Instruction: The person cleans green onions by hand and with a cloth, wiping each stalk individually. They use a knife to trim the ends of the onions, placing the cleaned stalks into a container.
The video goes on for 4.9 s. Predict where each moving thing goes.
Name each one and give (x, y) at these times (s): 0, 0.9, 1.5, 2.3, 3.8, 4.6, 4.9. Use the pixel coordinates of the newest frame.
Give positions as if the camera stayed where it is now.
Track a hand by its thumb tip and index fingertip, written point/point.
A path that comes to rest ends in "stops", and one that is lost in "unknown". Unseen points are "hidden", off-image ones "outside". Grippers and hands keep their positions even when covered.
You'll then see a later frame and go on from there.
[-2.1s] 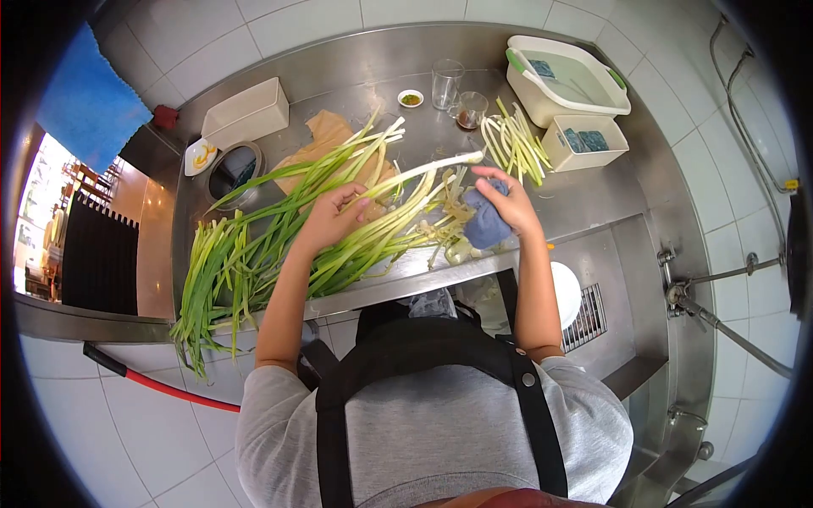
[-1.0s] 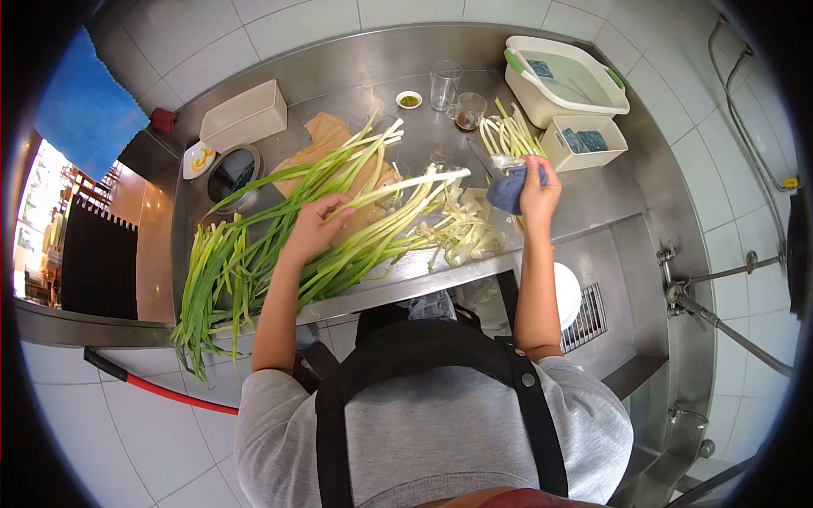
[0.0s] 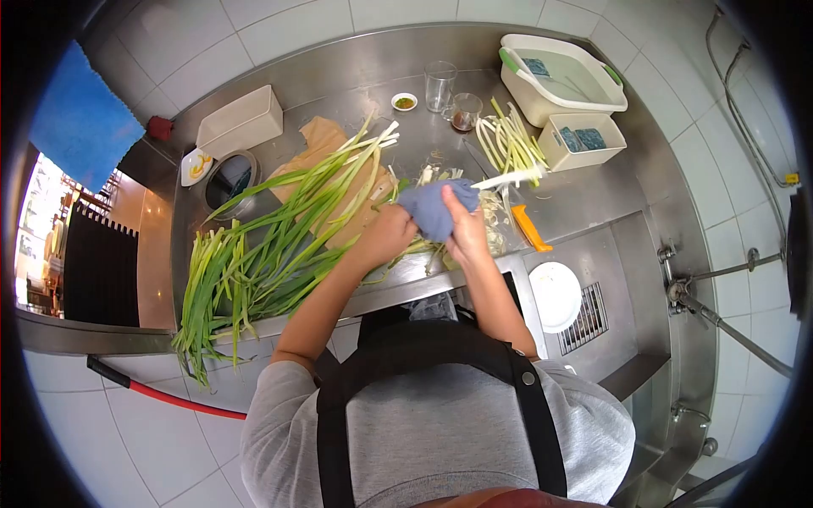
blue cloth: (434, 207) (525, 229) (410, 227) (483, 202) (558, 182) (430, 226) (472, 217)
green onion with curved white stem: hidden hidden (361, 225) (339, 199) (286, 202) (393, 240) (379, 246)
slender leafy green onion: hidden hidden (365, 230) (429, 213) (294, 191) hidden hidden
left hand: (418, 217)/(419, 212) (358, 213)/(344, 205) (393, 216)/(379, 198) (352, 189)/(355, 195) (310, 195)/(307, 197) (412, 226)/(406, 227) (395, 242)/(388, 244)
right hand: (446, 190)/(443, 182) (551, 217)/(534, 205) (399, 194)/(398, 196) (497, 168)/(487, 168) (575, 169)/(565, 164) (436, 203)/(427, 202) (483, 189)/(472, 190)

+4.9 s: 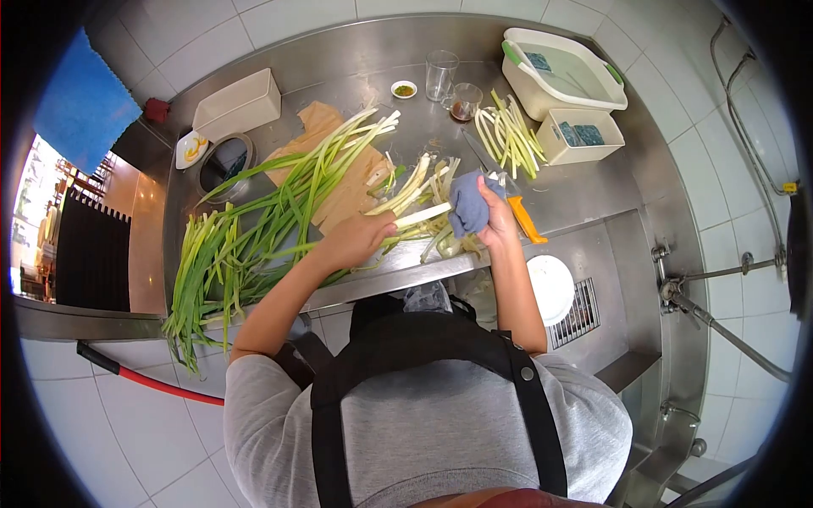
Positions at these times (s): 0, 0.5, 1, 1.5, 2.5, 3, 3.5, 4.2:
blue cloth: (470, 204) (481, 206) (558, 199) (437, 232) (498, 225) (420, 213) (429, 217) (483, 201)
green onion with curved white stem: (375, 230) (348, 208) (317, 220) (371, 224) hidden hidden hidden hidden
green onion with thick white stem: hidden hidden hidden hidden (345, 230) (374, 223) (375, 241) (325, 235)
left hand: (392, 226)/(385, 228) (371, 205)/(366, 199) (340, 222)/(335, 215) (388, 215)/(391, 202) (364, 228)/(356, 224) (383, 219)/(384, 223) (382, 231)/(379, 242) (329, 233)/(329, 249)
right hand: (482, 177)/(470, 177) (491, 183)/(480, 178) (568, 180)/(553, 178) (438, 211)/(431, 201) (519, 199)/(501, 199) (430, 183)/(418, 187) (442, 183)/(435, 185) (497, 175)/(483, 172)

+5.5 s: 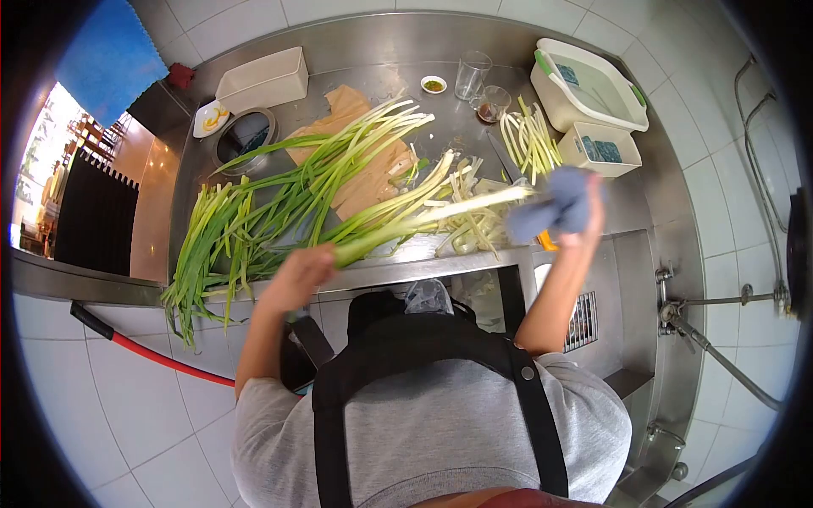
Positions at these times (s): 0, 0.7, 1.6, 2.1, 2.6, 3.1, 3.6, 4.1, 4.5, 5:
blue cloth: (554, 207) (479, 203) (486, 187) (520, 211) (502, 232) (476, 211) (474, 206) (471, 205) (474, 197) (539, 175)
green onion with thick white stem: (340, 254) (349, 226) (373, 229) (338, 227) (378, 226) (414, 243) (423, 230) (433, 215) (423, 212) (389, 224)
left hand: (330, 254)/(327, 271) (338, 229)/(334, 243) (374, 230)/(375, 246) (338, 227)/(341, 242) (380, 227)/(384, 235) (411, 241)/(409, 263) (419, 229)/(431, 239) (434, 218)/(444, 226) (428, 217)/(437, 220) (391, 229)/(397, 230)
right hand: (601, 180)/(577, 169) (476, 178)/(484, 146) (484, 171)/(483, 164) (507, 183)/(520, 174) (484, 201)/(482, 187) (487, 174)/(478, 171) (481, 171)/(478, 172) (472, 173)/(475, 179) (481, 168)/(483, 175) (581, 154)/(577, 160)

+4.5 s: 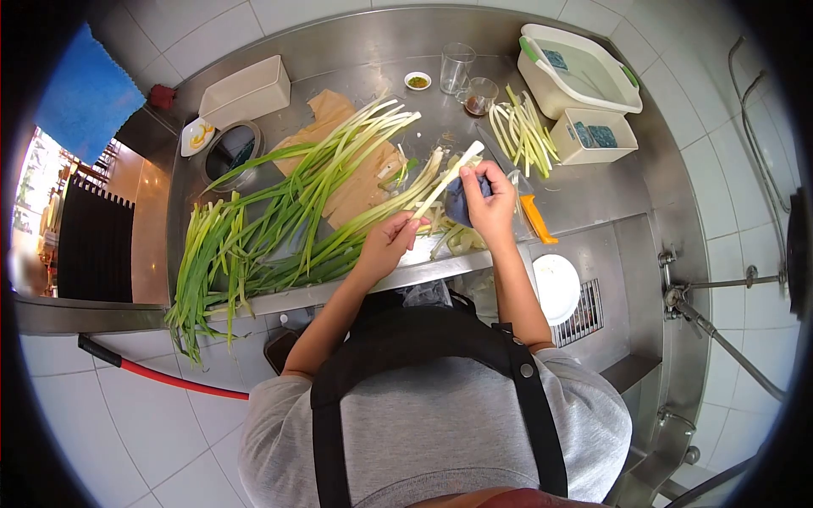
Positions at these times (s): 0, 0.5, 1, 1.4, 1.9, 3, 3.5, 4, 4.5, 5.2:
blue cloth: (462, 201) (530, 171) (482, 230) (487, 214) (493, 190) (520, 251) (549, 234) (421, 231) (468, 235) (474, 228)
green onion with thick white stem: (412, 220) (378, 234) (385, 226) (393, 230) (382, 228) (317, 164) hidden hidden hidden hidden
thick green onion: hidden hidden hidden hidden hidden hidden (368, 212) (363, 206) (270, 144) (397, 212)
long leafy green onion: hidden hidden hidden hidden hidden hidden hidden (375, 229) (408, 247) (417, 239)
left hand: (417, 224)/(427, 225) (380, 239)/(387, 240) (385, 229)/(387, 227) (393, 232)/(398, 234) (382, 231)/(395, 234) (345, 145)/(342, 143) (387, 205)/(376, 205) (384, 203)/(382, 201) (293, 150)/(292, 155) (411, 206)/(413, 220)
right hand: (467, 170)/(470, 176) (572, 146)/(569, 153) (473, 193)/(474, 179) (479, 177)/(484, 182) (494, 162)/(500, 170) (494, 214)/(509, 211) (571, 197)/(546, 182) (422, 185)/(418, 186) (465, 199)/(461, 200) (482, 184)/(473, 196)

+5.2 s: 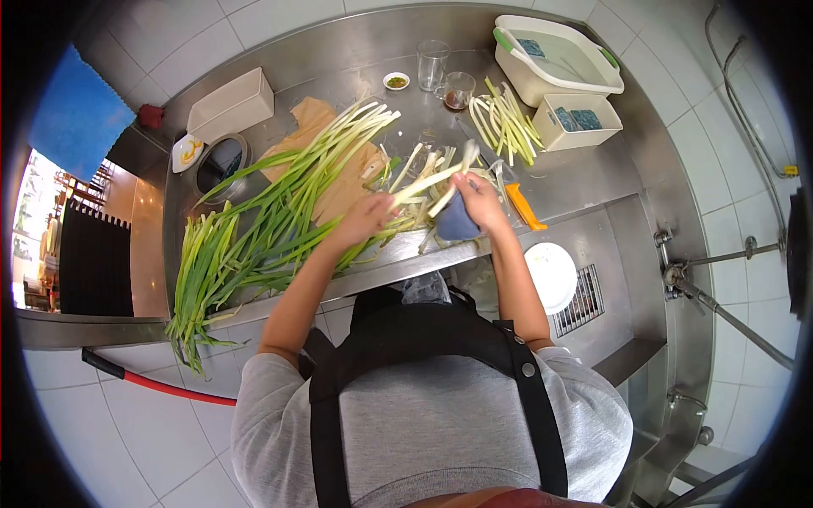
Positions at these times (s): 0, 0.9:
blue cloth: (456, 218) (409, 187)
left hand: (391, 201)/(395, 215) (395, 197)/(402, 192)
right hand: (460, 173)/(453, 187) (410, 181)/(408, 170)

